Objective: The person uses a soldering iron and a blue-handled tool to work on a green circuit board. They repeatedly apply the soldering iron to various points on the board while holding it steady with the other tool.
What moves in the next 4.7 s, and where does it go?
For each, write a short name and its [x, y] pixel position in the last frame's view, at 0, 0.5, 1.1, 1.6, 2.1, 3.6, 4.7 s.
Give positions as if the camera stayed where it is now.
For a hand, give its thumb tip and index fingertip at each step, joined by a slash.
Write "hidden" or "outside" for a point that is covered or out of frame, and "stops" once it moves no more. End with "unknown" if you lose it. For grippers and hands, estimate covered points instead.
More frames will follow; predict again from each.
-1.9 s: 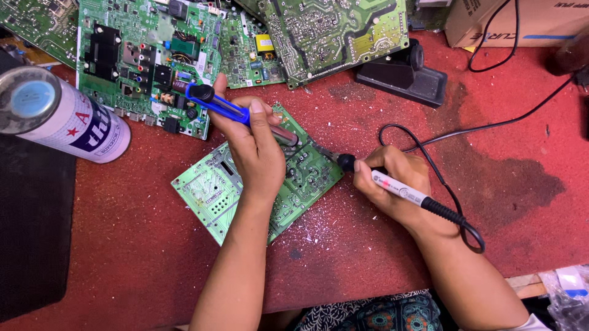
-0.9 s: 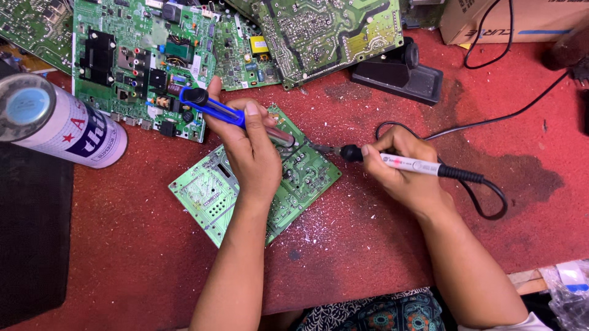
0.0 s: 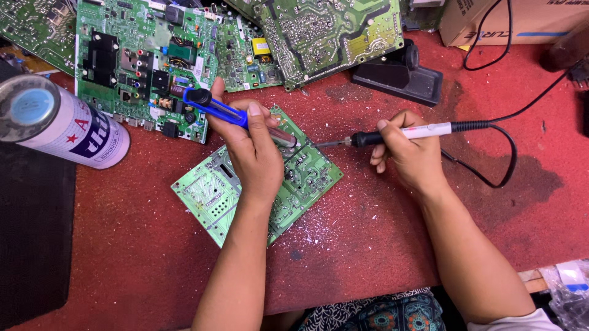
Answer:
white and black soldering iron: [401, 134] [401, 132] [395, 119] [370, 80] [342, 65] [345, 226] [371, 211]
right hand: [380, 122]/[383, 135] [382, 118]/[384, 131] [366, 112]/[375, 123] [343, 81]/[360, 98] [322, 68]/[342, 86] [327, 210]/[344, 209] [349, 192]/[361, 192]

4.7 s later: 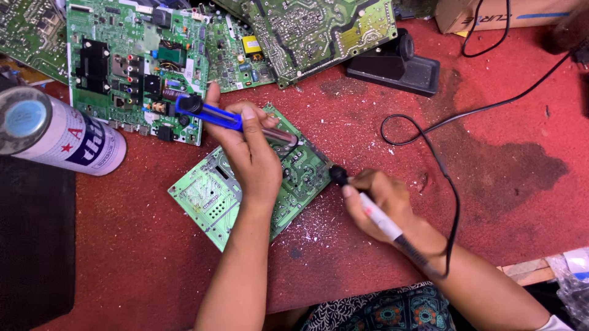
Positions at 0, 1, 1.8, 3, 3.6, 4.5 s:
white and black soldering iron: [368, 208] [417, 166] [420, 166] [382, 159] [389, 147] [388, 135]
blue-handled desoldering pump: [237, 122] [282, 126] [213, 151] [195, 121] [192, 124] [195, 222]
left hand: [245, 111]/[214, 89] [306, 121]/[281, 85] [141, 141]/[227, 163] [207, 112]/[172, 86] [202, 113]/[167, 89] [212, 210]/[184, 185]
right hand: [345, 190]/[357, 189] [398, 146]/[396, 152] [401, 146]/[404, 153] [363, 154]/[366, 156] [371, 140]/[372, 138] [371, 125]/[371, 130]

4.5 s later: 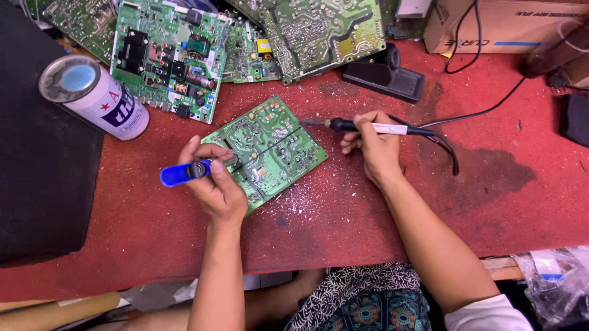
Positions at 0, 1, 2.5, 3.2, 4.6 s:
white and black soldering iron: [370, 127] [378, 125] [370, 143] [371, 137] [387, 125]
blue-handled desoldering pump: [199, 170] [194, 173] [213, 179] [201, 173] [147, 112]
left hand: [214, 162]/[194, 139] [207, 165]/[191, 142] [226, 172]/[211, 152] [216, 166]/[198, 143] [143, 101]/[147, 89]
right hand: [356, 117]/[356, 122] [366, 114]/[367, 122] [363, 135]/[361, 138] [362, 128]/[361, 131] [375, 119]/[376, 126]

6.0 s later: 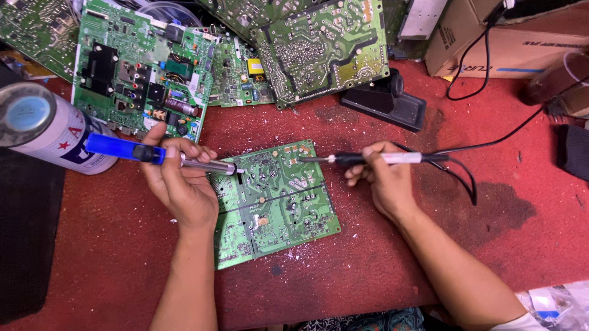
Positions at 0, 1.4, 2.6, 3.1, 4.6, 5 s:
blue-handled desoldering pump: [164, 156] [163, 156] [157, 156] [155, 155] [151, 155] [150, 155]
left hand: [171, 149]/[159, 128] [166, 152]/[159, 130] [157, 151]/[150, 129] [156, 150]/[150, 129] stops
right hand: [363, 149]/[362, 152] [373, 147]/[369, 144] [365, 149]/[361, 142] [370, 157]/[366, 144] [367, 162]/[365, 146] [361, 165]/[359, 148]

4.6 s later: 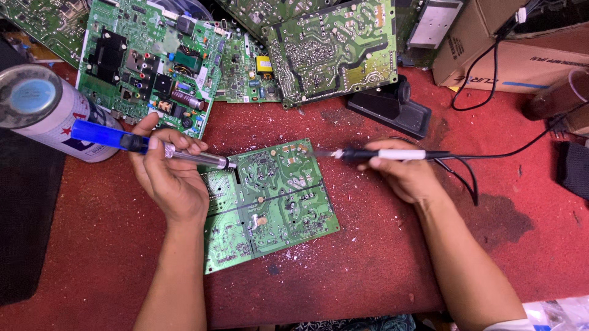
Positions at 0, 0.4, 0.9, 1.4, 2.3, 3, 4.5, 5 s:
white and black soldering iron: [381, 154] [375, 156] [365, 164] [383, 150] [378, 157] [377, 165] [370, 184] [320, 121]
left hand: [153, 141]/[151, 119] [154, 142]/[151, 120] [155, 141]/[152, 120] [153, 141]/[152, 119] [158, 142]/[155, 119] [160, 141]/[157, 119] [168, 141]/[164, 118] [169, 141]/[166, 119]
right hand: [369, 166]/[368, 149] [363, 168]/[361, 151] [352, 178]/[351, 159] [371, 164]/[371, 147] [364, 168]/[364, 152] [362, 174]/[362, 156] [346, 177]/[350, 171] [297, 134]/[313, 138]

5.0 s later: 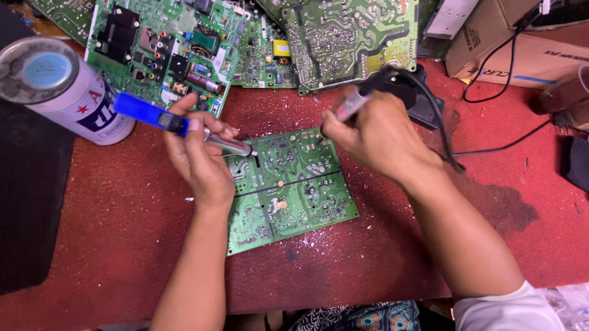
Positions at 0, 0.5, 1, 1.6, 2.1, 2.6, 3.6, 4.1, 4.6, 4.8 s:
white and black soldering iron: [350, 106] [279, 122] [364, 130] [398, 160] [402, 156] [404, 153] [388, 135] [388, 141] [377, 138] [378, 136]
blue-handled desoldering pump: [187, 127] [188, 127] [189, 126] [188, 126] [188, 127] [188, 128] [251, 82] [264, 92] [256, 99] [244, 101]
left hand: [196, 122]/[191, 99] [197, 121]/[192, 100] [198, 121]/[195, 101] [196, 121]/[190, 99] [195, 121]/[191, 99] [194, 122]/[190, 100] [260, 74]/[259, 56] [272, 85]/[269, 70] [263, 93]/[259, 75] [250, 95]/[244, 76]
right hand: [326, 119]/[340, 123] [281, 136]/[292, 127] [334, 137]/[343, 136] [388, 151]/[382, 150] [392, 146]/[385, 145] [374, 146]/[377, 145] [357, 133]/[362, 140] [358, 133]/[361, 140] [350, 128]/[355, 136] [349, 126]/[355, 135]

